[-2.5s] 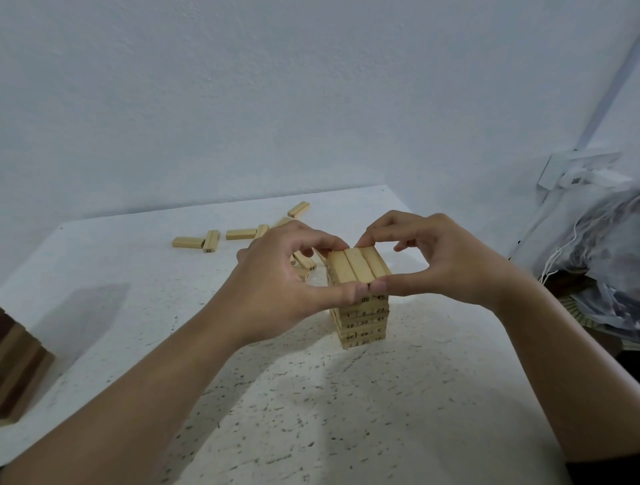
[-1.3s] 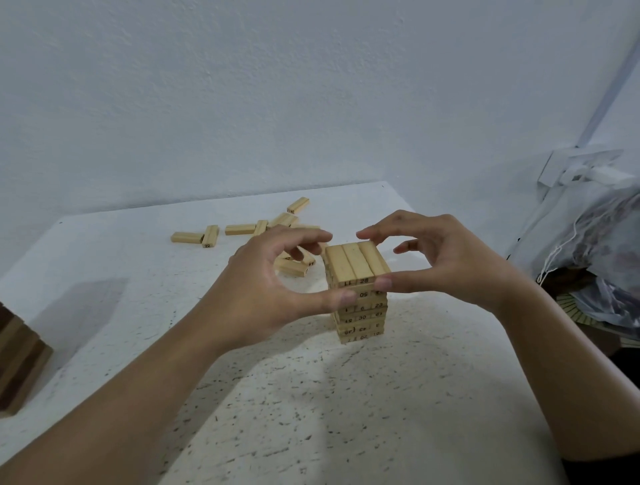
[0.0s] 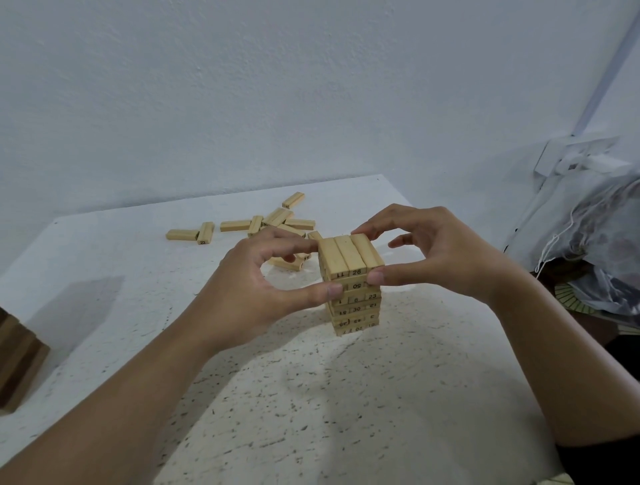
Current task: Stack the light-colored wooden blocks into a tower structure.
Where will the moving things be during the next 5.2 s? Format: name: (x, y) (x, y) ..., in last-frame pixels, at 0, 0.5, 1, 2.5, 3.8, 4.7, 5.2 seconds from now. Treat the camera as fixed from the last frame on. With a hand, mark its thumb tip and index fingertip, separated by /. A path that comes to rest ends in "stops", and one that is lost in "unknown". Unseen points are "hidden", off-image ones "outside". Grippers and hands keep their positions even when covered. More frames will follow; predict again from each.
left hand: (342, 292)/(330, 245) (338, 294)/(327, 241) (264, 266)/(273, 259) (220, 311)/(236, 304) (180, 322)/(193, 313) (165, 318)/(190, 311) (175, 317)/(179, 299)
right hand: (373, 274)/(353, 236) (372, 277)/(352, 230) (381, 198)/(360, 216) (277, 199)/(260, 189) (223, 280)/(225, 292) (196, 323)/(169, 293) (224, 327)/(203, 306)

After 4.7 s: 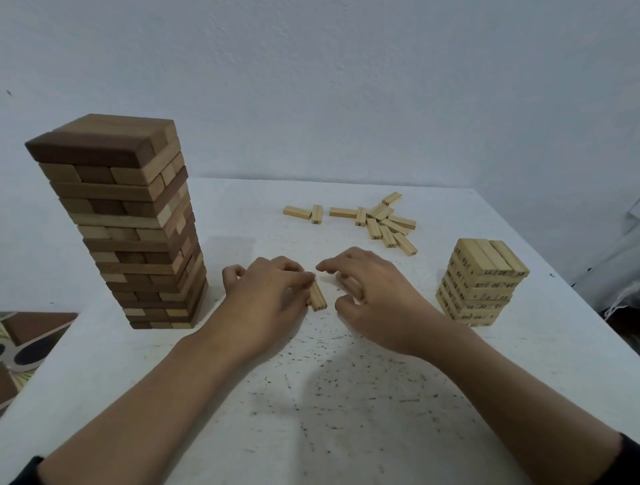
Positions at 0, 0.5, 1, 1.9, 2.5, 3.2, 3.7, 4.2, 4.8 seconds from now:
row of three light wooden blocks: (316, 294) (320, 293) (318, 295) (331, 299) (329, 299) (331, 301) (330, 300) (329, 300) (420, 224)
left hand: (307, 280)/(323, 279) (323, 281)/(315, 267) (333, 309)/(325, 277) (337, 325)/(320, 268) (344, 317)/(326, 270) (336, 318)/(328, 283) (336, 321)/(326, 281) (333, 322)/(323, 293) (427, 245)/(407, 214)
right hand: (338, 290)/(314, 260) (353, 298)/(334, 277) (336, 303)/(323, 285) (332, 304)/(331, 280) (344, 312)/(348, 270) (354, 315)/(346, 277) (334, 313)/(331, 275) (335, 318)/(334, 278) (438, 244)/(423, 216)

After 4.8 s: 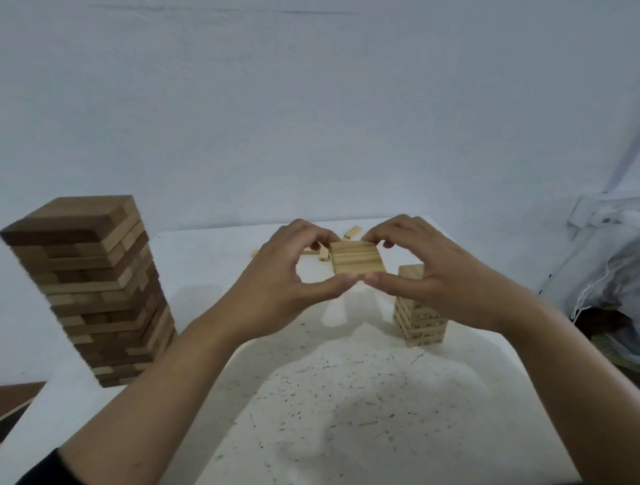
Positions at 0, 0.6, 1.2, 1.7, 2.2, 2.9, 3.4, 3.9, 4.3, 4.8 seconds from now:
row of three light wooden blocks: (356, 258) (431, 271) stops
row of three light wooden blocks: hidden hidden hidden hidden hidden (344, 268) (332, 277) (311, 324) (314, 326) (294, 329)
left hand: (358, 277)/(344, 251) (447, 284)/(418, 258) (445, 288)/(416, 259) (380, 266)/(368, 258) (331, 277)/(341, 266) (337, 282)/(344, 261) (323, 284)/(339, 283) (289, 337)/(311, 312) (305, 331)/(323, 329) (299, 341)/(296, 307)
right hand: (367, 275)/(359, 251) (449, 283)/(432, 257) (445, 286)/(428, 255) (463, 252)/(455, 251) (336, 300)/(326, 276) (348, 280)/(355, 270) (345, 281)/(341, 287) (322, 327)/(321, 325) (321, 324)/(321, 330) (308, 334)/(306, 325)

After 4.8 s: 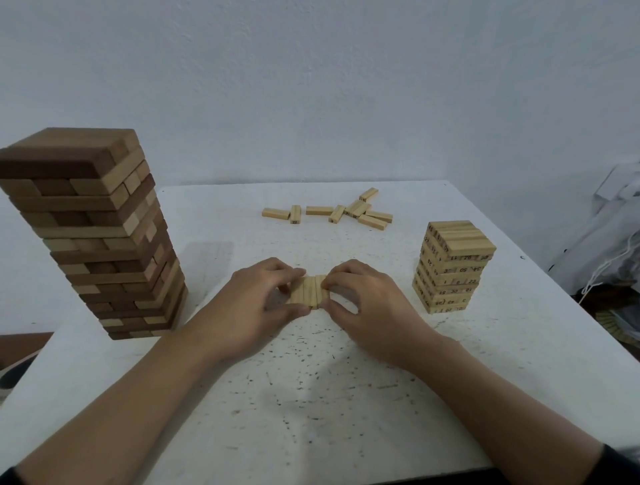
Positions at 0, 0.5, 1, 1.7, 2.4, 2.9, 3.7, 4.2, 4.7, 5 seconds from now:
row of three light wooden blocks: (309, 291) (317, 304) (314, 308) (432, 201) (468, 226) (467, 229) stops
left hand: (314, 303)/(310, 269) (325, 322)/(315, 283) (325, 331)/(315, 298) (448, 226)/(425, 190) (493, 244)/(459, 213) (494, 248)/(461, 209) (340, 200)/(337, 206) (290, 233)/(287, 211) (297, 230)/(303, 226) (291, 233)/(295, 245)
right hand: (322, 297)/(320, 287) (324, 319)/(317, 274) (316, 325)/(312, 292) (450, 222)/(422, 191) (487, 242)/(455, 216) (481, 248)/(455, 214) (420, 191)/(414, 194) (329, 232)/(330, 225) (329, 228)/(326, 206) (332, 237)/(321, 229)

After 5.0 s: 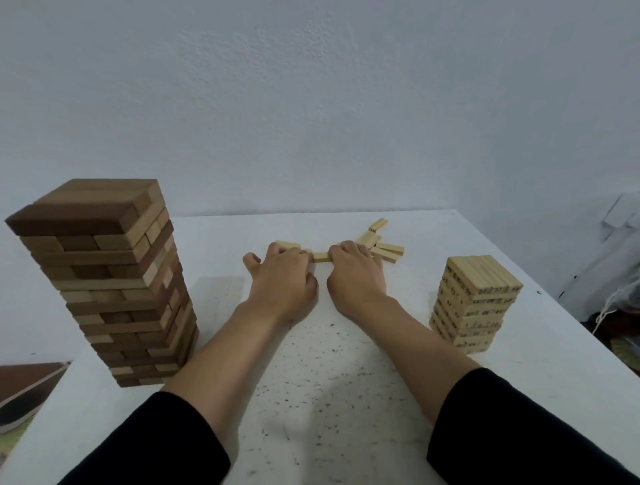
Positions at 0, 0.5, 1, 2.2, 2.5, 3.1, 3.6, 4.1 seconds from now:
row of three light wooden blocks: (319, 257) (325, 323) (316, 337) (324, 344) stops
left hand: (304, 269)/(307, 281) (330, 332)/(326, 333) (337, 362)/(320, 322) (319, 360)/(313, 309) (338, 373)/(325, 312) (323, 367)/(299, 308) (318, 353)/(307, 313) (329, 362)/(316, 309)
right hand: (344, 272)/(333, 263) (339, 321)/(323, 316) (341, 336)/(327, 326) (352, 335)/(331, 307) (336, 355)/(324, 306) (343, 364)/(352, 314) (347, 353)/(344, 316) (336, 356)/(339, 301)

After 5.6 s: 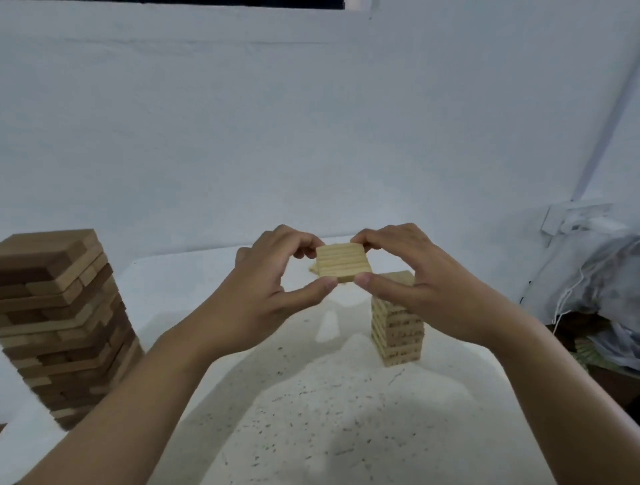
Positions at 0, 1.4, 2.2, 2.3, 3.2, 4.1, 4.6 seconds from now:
row of three light wooden blocks: (342, 261) (402, 279) stops
pair of light wooden blocks: (340, 273) (340, 273) (340, 273) (341, 273) (326, 285) (310, 308) (296, 318)
light wooden block: (325, 263) (325, 263) (325, 263) (326, 261) (313, 273) (286, 302) (277, 311)
left hand: (334, 275)/(329, 254) (415, 296)/(389, 271) (330, 266)/(333, 253) (332, 269)/(336, 254) (320, 283)/(315, 285) (296, 327)/(301, 311) (264, 331)/(272, 312)
right hand: (357, 271)/(349, 256) (422, 288)/(403, 262) (372, 264)/(365, 262) (358, 271)/(353, 267) (360, 253)/(352, 254) (356, 224)/(347, 232) (287, 292)/(278, 289)

